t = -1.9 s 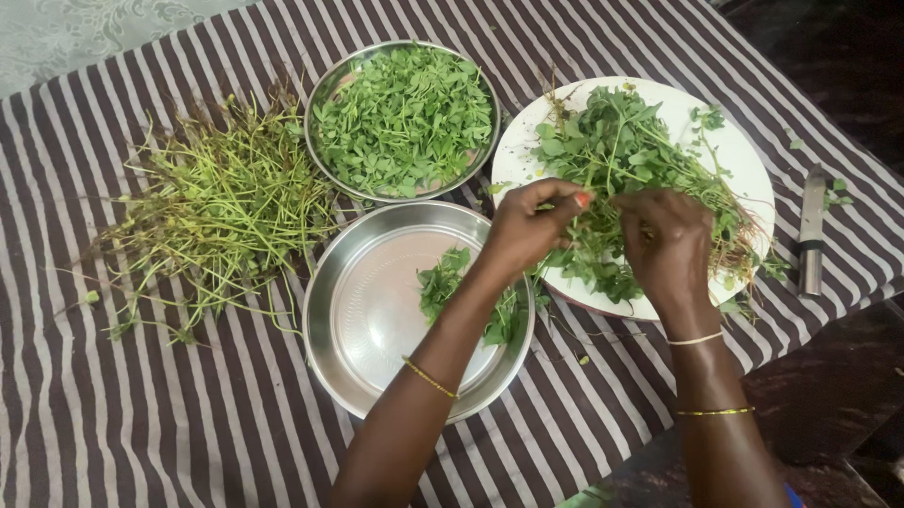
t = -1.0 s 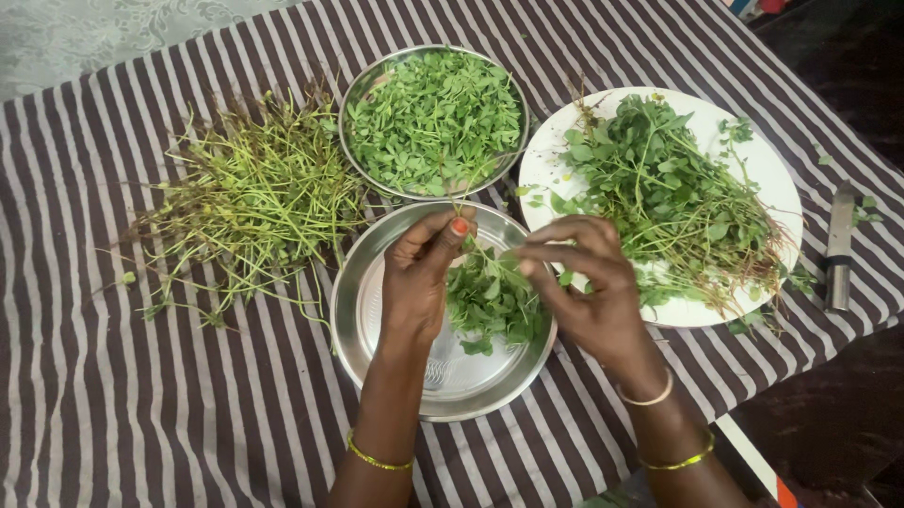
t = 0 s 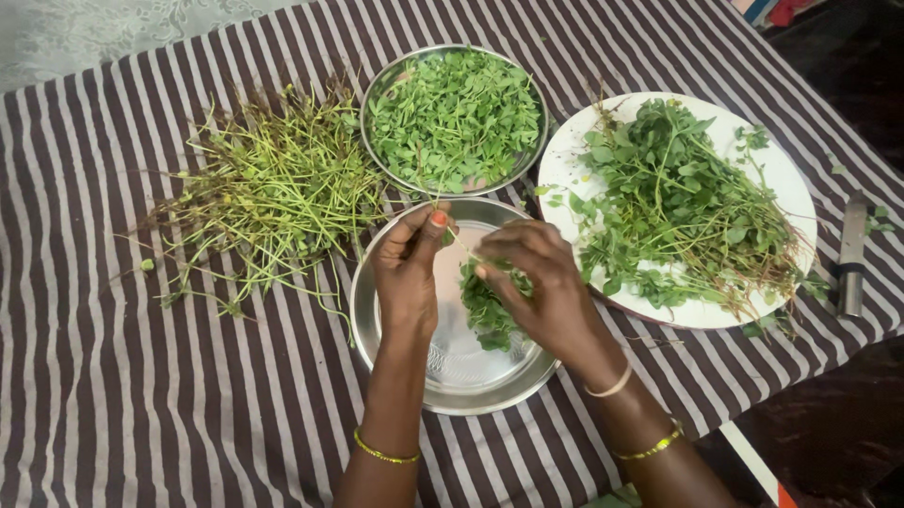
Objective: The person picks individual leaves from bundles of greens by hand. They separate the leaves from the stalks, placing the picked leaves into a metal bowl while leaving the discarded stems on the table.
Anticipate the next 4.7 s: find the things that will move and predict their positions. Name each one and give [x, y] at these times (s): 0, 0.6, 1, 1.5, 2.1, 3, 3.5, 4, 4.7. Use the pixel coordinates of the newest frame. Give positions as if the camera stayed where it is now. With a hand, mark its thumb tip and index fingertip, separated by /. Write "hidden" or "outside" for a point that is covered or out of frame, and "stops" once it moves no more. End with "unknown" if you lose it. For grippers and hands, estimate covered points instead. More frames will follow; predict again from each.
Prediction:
leafy green sprig: [458, 243] [448, 235] [445, 230] [483, 247] [474, 246] [489, 238] [427, 222] hidden hidden
small heap of picked leaves: [494, 303] [494, 303] [494, 303] [494, 303] [494, 303] [494, 303] [494, 303] [478, 293] [486, 293]
left hand: [440, 218]/[438, 206] [438, 221]/[439, 213] [434, 218]/[439, 212] [473, 237]/[493, 217] [468, 237]/[482, 230] [481, 237]/[485, 223] [424, 215]/[434, 216] [412, 220]/[376, 183] [609, 246]/[615, 226]
right hand: [483, 269]/[480, 250] [511, 303]/[508, 281] [484, 314]/[482, 314] [498, 245]/[482, 241] [520, 283]/[503, 275] [520, 256]/[509, 250] [499, 281]/[493, 274] [497, 313]/[484, 278] [681, 254]/[663, 237]

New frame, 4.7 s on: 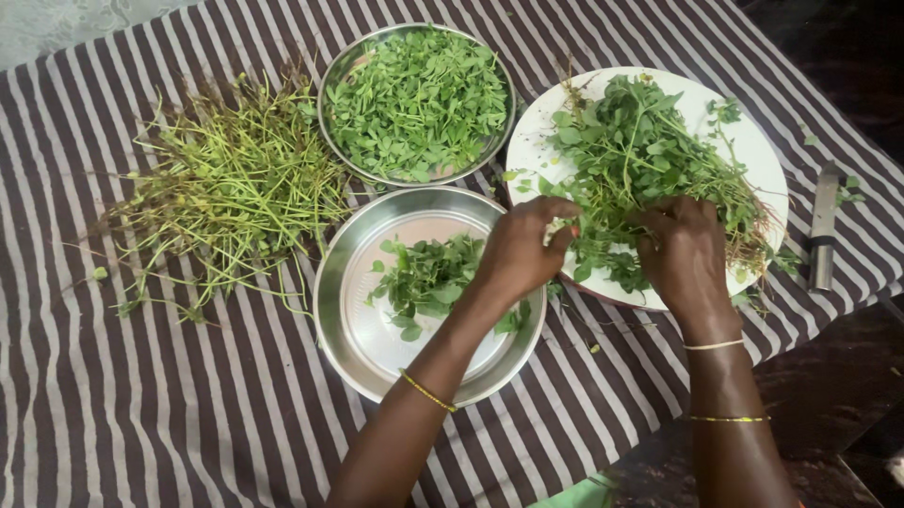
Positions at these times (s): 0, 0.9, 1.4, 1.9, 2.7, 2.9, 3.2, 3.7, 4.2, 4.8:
leafy green sprig: hidden [637, 197] [569, 212] [488, 240] [444, 234] [404, 223] [429, 228] [439, 233] [339, 207] hidden
left hand: [576, 228]/[582, 208] [607, 199]/[613, 180] [517, 225]/[524, 217] [483, 252]/[483, 215] [439, 226]/[433, 213] [397, 212]/[391, 201] [424, 220]/[419, 208] [437, 228]/[435, 221] [345, 213]/[340, 204] [266, 220]/[259, 204]
right hand: [649, 233]/[630, 217] [677, 190]/[677, 182] [625, 180]/[627, 175] [494, 243]/[486, 240] [467, 261]/[467, 251] [468, 290]/[466, 287] [469, 265]/[463, 250] [457, 265]/[454, 243] [451, 276]/[444, 269] [596, 205]/[587, 204]

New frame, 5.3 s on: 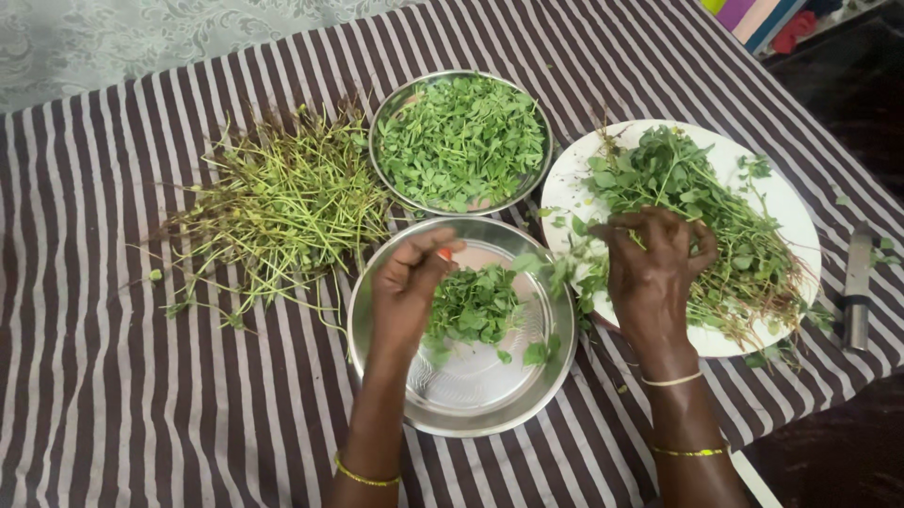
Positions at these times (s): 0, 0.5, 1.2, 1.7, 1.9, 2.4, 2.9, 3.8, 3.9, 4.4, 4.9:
leafy green sprig: [568, 257] [525, 289] [484, 272] [457, 274] [460, 275] [461, 272] [440, 258] [449, 249] [454, 247] [461, 245] [434, 241]
left hand: [444, 253]/[449, 231] [516, 291]/[518, 279] [480, 270]/[485, 266] [453, 251]/[459, 252] [455, 254]/[458, 252] [451, 251]/[456, 248] [432, 243]/[440, 239] [446, 244]/[451, 237] [448, 247]/[452, 241] [458, 239]/[462, 234] [434, 249]/[435, 241]
right hand: [610, 236]/[591, 234] [549, 281]/[521, 270] [501, 283]/[493, 273] [511, 290]/[497, 290] [531, 271]/[517, 266] [496, 292]/[489, 288] [513, 302]/[504, 281] [494, 301]/[495, 265] [471, 293]/[479, 267] [489, 305]/[492, 271] [481, 326]/[471, 320]

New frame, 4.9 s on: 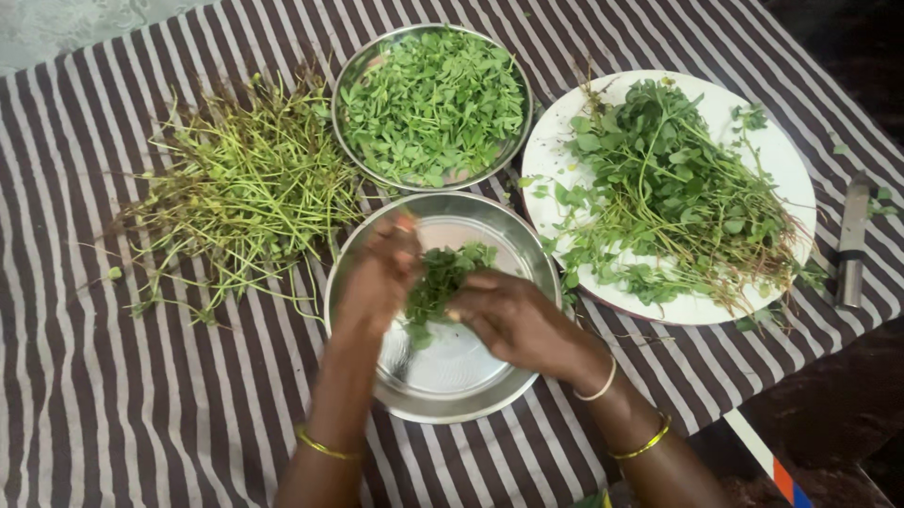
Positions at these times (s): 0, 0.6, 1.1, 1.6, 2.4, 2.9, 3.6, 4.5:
leafy green sprig: hidden hidden hidden [627, 199] [506, 240] [419, 217] [347, 197] hidden
left hand: [404, 235]/[404, 226] [558, 215]/[561, 200] [582, 221]/[598, 218] [579, 219]/[584, 204] [504, 226]/[507, 228] [402, 203]/[410, 201] [353, 198]/[361, 199] [441, 258]/[461, 265]
right hand: [454, 313]/[442, 308] [619, 233]/[617, 227] [625, 237]/[624, 226] [708, 186]/[695, 178] [534, 258]/[529, 238] [474, 299]/[464, 279] [456, 310]/[452, 311] [487, 236]/[475, 236]

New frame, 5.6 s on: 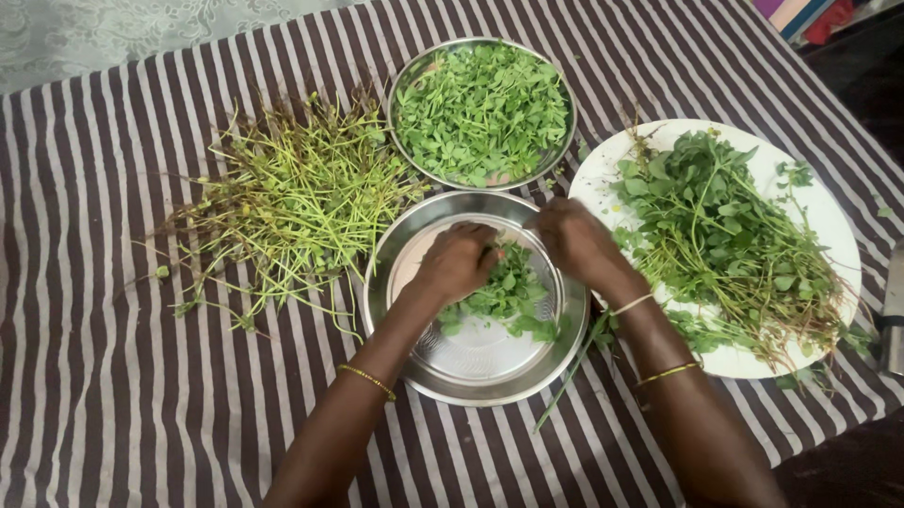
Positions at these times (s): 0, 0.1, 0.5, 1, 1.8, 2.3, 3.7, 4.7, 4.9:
leafy green sprig: hidden hidden hidden [680, 209] [677, 75] [547, 236] [482, 268] [479, 271] [486, 278]
left hand: [498, 255]/[490, 236] [510, 260]/[505, 241] [548, 254]/[554, 239] [651, 222]/[655, 222] [632, 141]/[653, 124] [503, 246]/[507, 244] [454, 278]/[456, 271] [452, 284]/[454, 280] [467, 286]/[470, 283]
right hand: [539, 237]/[527, 231] [559, 252]/[550, 242] [590, 237]/[590, 231] [733, 210]/[728, 199] [710, 215]/[702, 209] [637, 218]/[640, 206] [507, 281]/[512, 262] [555, 243]/[558, 231] [509, 280]/[510, 262]

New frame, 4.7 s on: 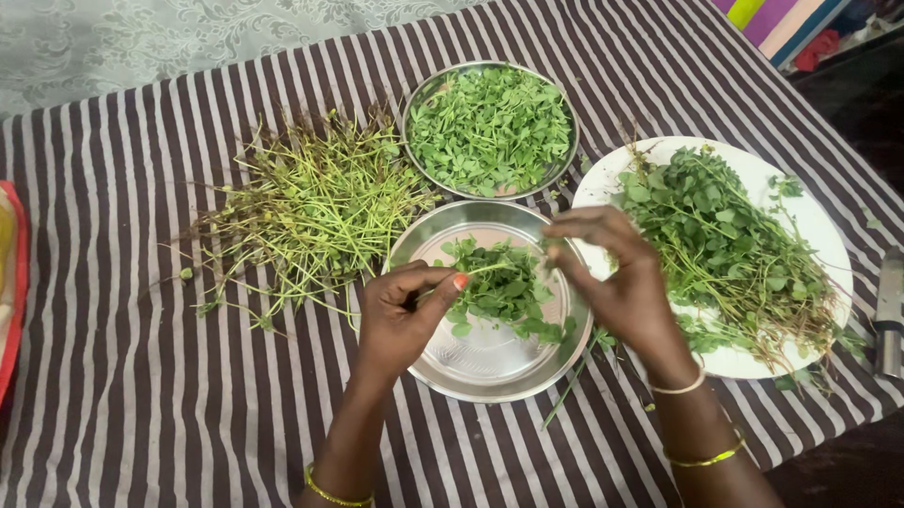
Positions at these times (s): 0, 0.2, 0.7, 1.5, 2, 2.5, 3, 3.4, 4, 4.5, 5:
leafy green sprig: [487, 270] [493, 275] [503, 278] [506, 285] [506, 278] hidden hidden hidden hidden hidden hidden
leafy green sprig: hidden hidden hidden hidden hidden hidden [707, 222] [664, 224] [524, 248] [491, 265] [469, 272]
left hand: [461, 281]/[463, 278] [475, 283]/[478, 281] [488, 292]/[493, 288] [490, 291]/[497, 293] [493, 271]/[498, 288] [438, 209]/[426, 181] [680, 224]/[693, 206] [630, 235]/[635, 233] [519, 237]/[537, 228] [482, 240]/[503, 258] [450, 229]/[470, 247]
right hand: [559, 243]/[561, 231] [516, 276]/[516, 259] [625, 228]/[625, 226] [527, 279]/[521, 262] [516, 278]/[513, 273] [626, 235]/[620, 231] [727, 221]/[727, 216] [715, 222]/[713, 215] [562, 268]/[552, 244] [519, 285]/[506, 285] [503, 307]/[497, 314]

